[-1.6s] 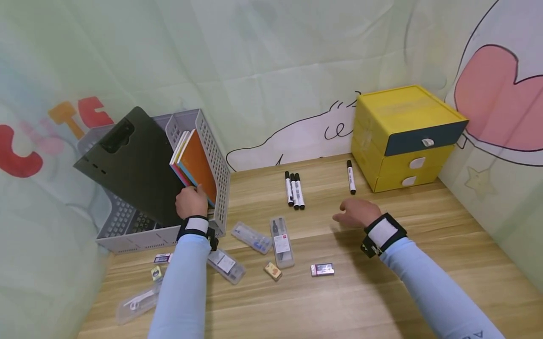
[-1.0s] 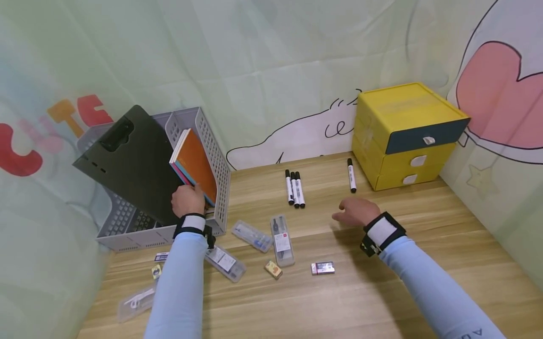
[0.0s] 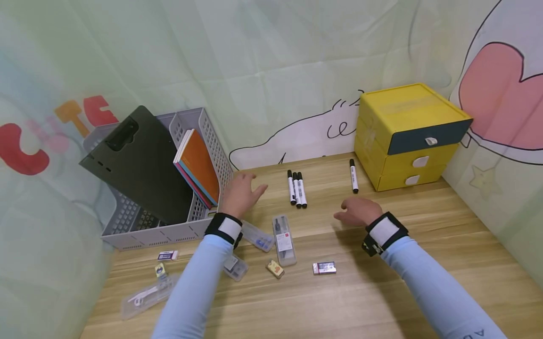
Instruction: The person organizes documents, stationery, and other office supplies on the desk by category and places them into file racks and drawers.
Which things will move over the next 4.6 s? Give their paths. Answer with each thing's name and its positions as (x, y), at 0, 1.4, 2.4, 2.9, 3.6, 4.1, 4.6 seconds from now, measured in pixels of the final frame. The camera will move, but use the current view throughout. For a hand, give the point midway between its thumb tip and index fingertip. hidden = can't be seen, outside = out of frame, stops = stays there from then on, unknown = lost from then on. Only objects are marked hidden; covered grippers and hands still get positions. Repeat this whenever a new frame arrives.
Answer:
dark blue drawer: (430, 137) (428, 136) (446, 153) (450, 155) (459, 157) stops
left hand: (251, 181) (254, 211) (254, 212) (254, 211) (258, 211) (260, 213) unknown
right hand: (328, 212) (415, 153) (451, 177) unknown

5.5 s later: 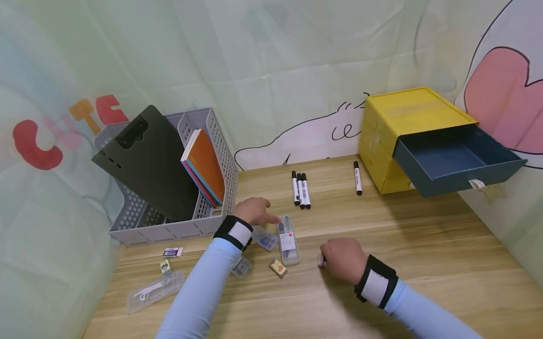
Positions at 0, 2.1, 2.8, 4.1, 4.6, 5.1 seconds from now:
eraser with black and pink sleeve: (322, 262) (422, 160) hidden (427, 166) stops
small orange-yellow eraser: (278, 268) (278, 268) (278, 268) (278, 268) (289, 260) (292, 255)
left hand: (264, 213) (265, 214) (266, 217) (265, 260) (270, 259) (276, 253)
right hand: (318, 259) (418, 161) (402, 155) (326, 229) stops

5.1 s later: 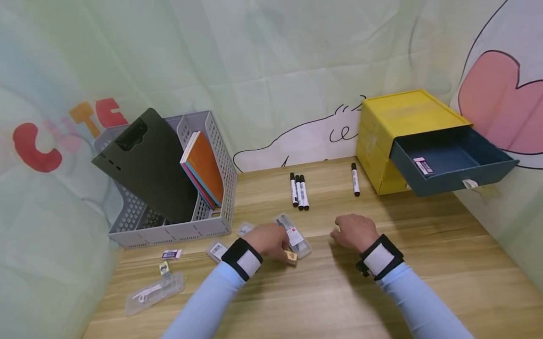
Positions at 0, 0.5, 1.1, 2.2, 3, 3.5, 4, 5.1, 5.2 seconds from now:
small orange-yellow eraser: (291, 256) (310, 229) (315, 228) (345, 195) (424, 145) (435, 153) (431, 165) stops
left hand: (275, 254) (292, 232) (299, 231) (265, 217) (265, 218) (265, 218) (265, 219) (252, 216) (249, 216)
right hand: (323, 229) (310, 227) (303, 231) (336, 198) (415, 154) (434, 156) (429, 156) (342, 194) (337, 207)

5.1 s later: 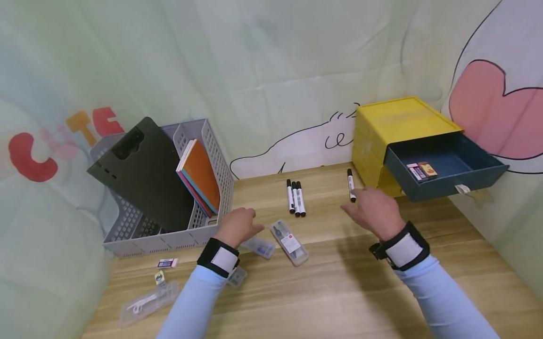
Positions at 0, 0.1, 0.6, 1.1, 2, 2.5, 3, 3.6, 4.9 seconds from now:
white eraser with blue sleeve: (168, 263) (168, 263) (168, 263) hidden hidden hidden (186, 254) (235, 237) (309, 233)
left hand: (249, 222) (246, 223) (212, 240) (174, 250) (169, 255) (163, 255) (174, 252) (222, 243) (294, 236)
right hand: (337, 200) (333, 212) (332, 232) (330, 233) (332, 233) (332, 233) (331, 234) (330, 233) (303, 237)

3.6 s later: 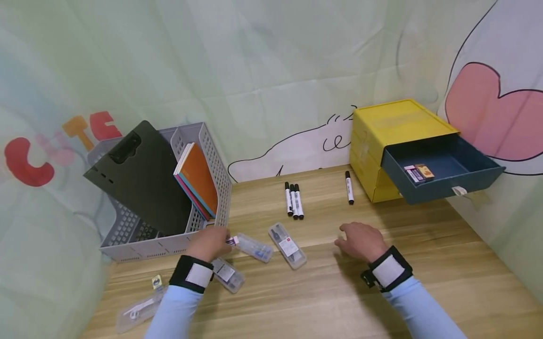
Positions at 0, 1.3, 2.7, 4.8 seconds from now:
white eraser with blue sleeve: (232, 240) (307, 236) (324, 217) (433, 168)
left hand: (220, 246) (292, 239) (262, 231) (255, 232)
right hand: (328, 235) (301, 240) (319, 223) (437, 168)

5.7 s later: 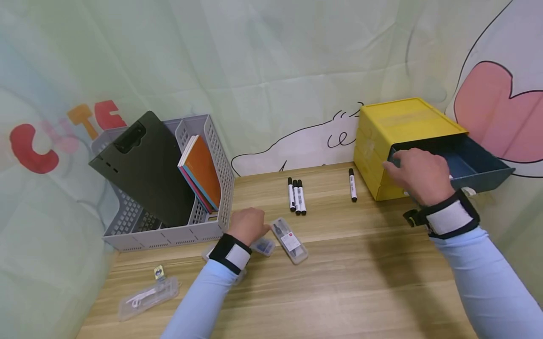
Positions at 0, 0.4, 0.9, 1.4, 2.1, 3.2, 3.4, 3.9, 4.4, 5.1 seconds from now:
small yellow-green cartoon eraser: (159, 272) (159, 272) (159, 272) hidden hidden hidden hidden hidden (292, 222) (309, 222)
left hand: (256, 226) (251, 224) (230, 220) (184, 229) (150, 257) (191, 242) (212, 238) (251, 227) (276, 220) (291, 218)
right hand: (378, 163) (338, 195) (331, 227) (331, 228) (332, 229) (332, 231) (332, 232) (327, 231) (308, 222) (299, 227)

